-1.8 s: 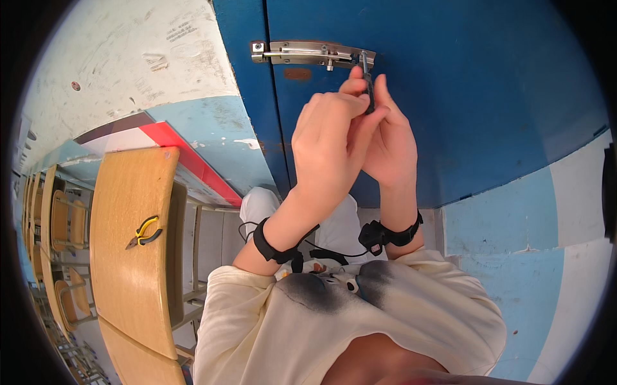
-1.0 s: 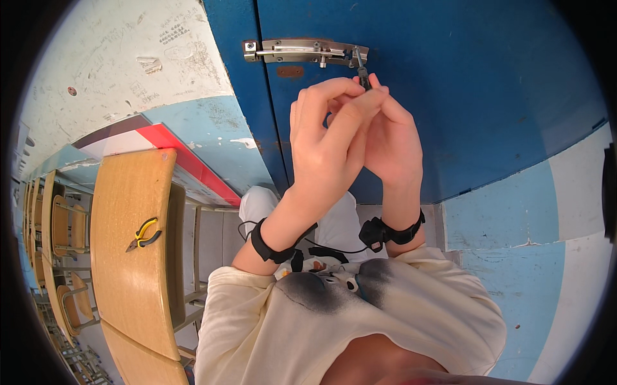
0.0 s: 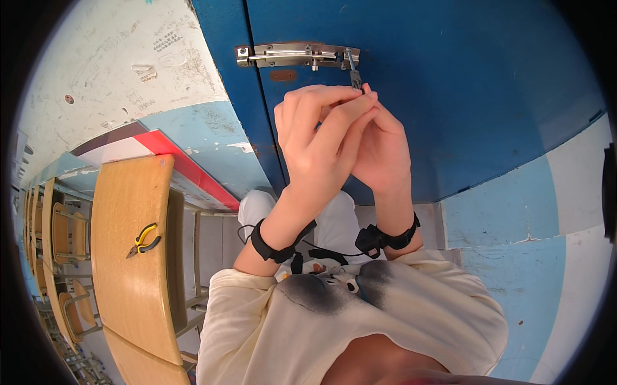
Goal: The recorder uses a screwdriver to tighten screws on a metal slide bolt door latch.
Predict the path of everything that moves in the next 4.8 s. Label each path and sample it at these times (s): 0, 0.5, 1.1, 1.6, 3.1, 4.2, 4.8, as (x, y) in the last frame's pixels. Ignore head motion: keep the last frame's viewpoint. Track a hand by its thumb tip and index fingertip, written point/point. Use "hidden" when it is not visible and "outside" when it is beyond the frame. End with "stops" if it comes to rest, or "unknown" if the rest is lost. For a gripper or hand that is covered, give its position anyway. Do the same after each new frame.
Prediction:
left hand: (364, 109)/(362, 99) (352, 101)/(360, 92) (365, 105)/(364, 98) (355, 103)/(373, 90) (354, 105)/(351, 93) (351, 102)/(354, 95) (347, 95)/(339, 90)
right hand: (372, 88)/(352, 93) (368, 85)/(337, 86) (363, 96)/(345, 91) (370, 86)/(344, 87) (368, 82)/(349, 81) (364, 83)/(343, 83) (363, 77)/(328, 82)

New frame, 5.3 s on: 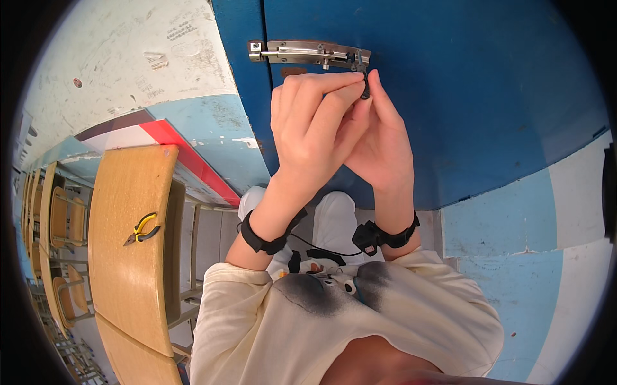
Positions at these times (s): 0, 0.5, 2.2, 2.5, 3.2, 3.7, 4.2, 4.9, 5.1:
small black-handled screwdriver: (362, 74) (358, 77) (359, 74) (361, 74) (358, 77) (317, 74) (322, 76) (328, 78) (329, 79)
left hand: (356, 100)/(360, 87) (364, 102)/(350, 80) (349, 99)/(352, 91) (352, 103)/(357, 89) (351, 104)/(357, 93) (325, 107)/(313, 99) (325, 103)/(316, 99) (333, 109)/(323, 107) (333, 110)/(323, 108)
right hand: (371, 73)/(343, 77) (368, 83)/(347, 84) (366, 79)/(356, 85) (370, 82)/(359, 84) (369, 86)/(350, 86) (328, 78)/(313, 95) (333, 76)/(322, 98) (339, 78)/(324, 96) (340, 81)/(326, 97)

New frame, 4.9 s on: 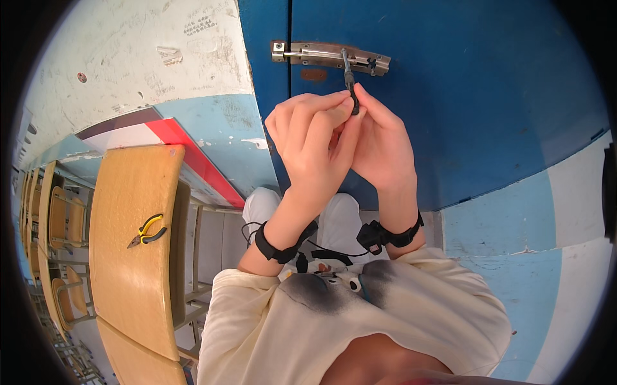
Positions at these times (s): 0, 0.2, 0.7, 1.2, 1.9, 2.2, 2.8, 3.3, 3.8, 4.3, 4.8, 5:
small black-handled screwdriver: (350, 82) (351, 83) (342, 83) (334, 76) (328, 80) (331, 75) (325, 77) stops
left hand: (353, 113)/(346, 110) (353, 113)/(346, 111) (338, 114)/(330, 110) (315, 104)/(322, 87) (324, 103)/(317, 97) (322, 99)/(317, 97) (311, 99)/(304, 91) (322, 101)/(310, 93) (314, 101)/(297, 102) (320, 103)/(314, 97) (318, 106)/(317, 96) (321, 103)/(313, 93)
right hand: (361, 83)/(346, 99) (361, 85)/(348, 101) (349, 87)/(341, 102) (346, 84)/(330, 95) (333, 92)/(313, 90) (338, 86)/(325, 91) (339, 80)/(325, 86) (332, 88)/(318, 88) (332, 85)/(308, 85) (337, 85)/(316, 86) (336, 88)/(321, 94) (330, 90)/(314, 91)

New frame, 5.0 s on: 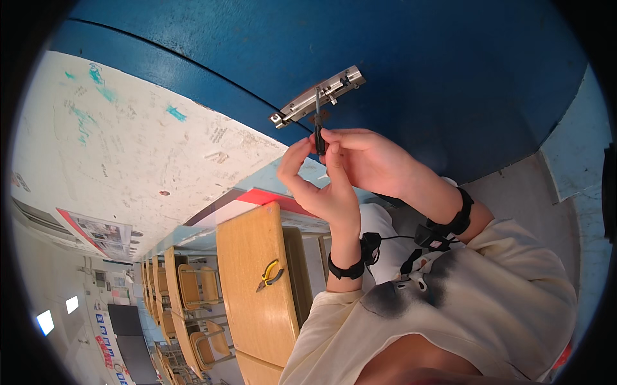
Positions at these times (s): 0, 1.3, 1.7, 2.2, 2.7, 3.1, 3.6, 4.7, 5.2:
small black-handled screwdriver: (318, 121) (320, 120) (320, 121) (338, 123) (367, 119) stops
left hand: (330, 143)/(316, 142) (329, 147)/(315, 150) (328, 145)/(321, 149) (350, 148)/(339, 155) (382, 148)/(369, 156) (385, 147)/(371, 155) (383, 149)/(370, 158) stops
right hand: (330, 128)/(318, 138) (328, 122)/(324, 134) (330, 120)/(317, 131) (347, 128)/(344, 140) (374, 124)/(379, 141) (375, 125)/(377, 140) (374, 128)/(377, 142) stops

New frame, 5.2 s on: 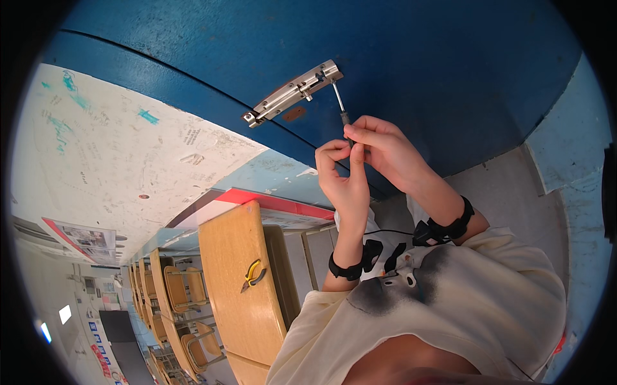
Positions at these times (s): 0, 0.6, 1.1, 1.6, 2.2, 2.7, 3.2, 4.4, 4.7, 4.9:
left hand: (359, 145)/(349, 154) (364, 139)/(344, 141) (363, 142)/(350, 145) (351, 140)/(360, 145) (341, 133)/(367, 139) (344, 131)/(368, 136) (343, 128)/(367, 140) (343, 130)/(372, 137) (346, 127)/(371, 139) (346, 124)/(370, 138)
right hand: (351, 127)/(353, 136) (355, 115)/(353, 130) (350, 122)/(351, 134) (351, 123)/(342, 135) (356, 114)/(357, 135) (356, 115)/(362, 133) (358, 112)/(349, 131) (356, 110)/(360, 134) (361, 109)/(349, 132) (362, 108)/(345, 130)

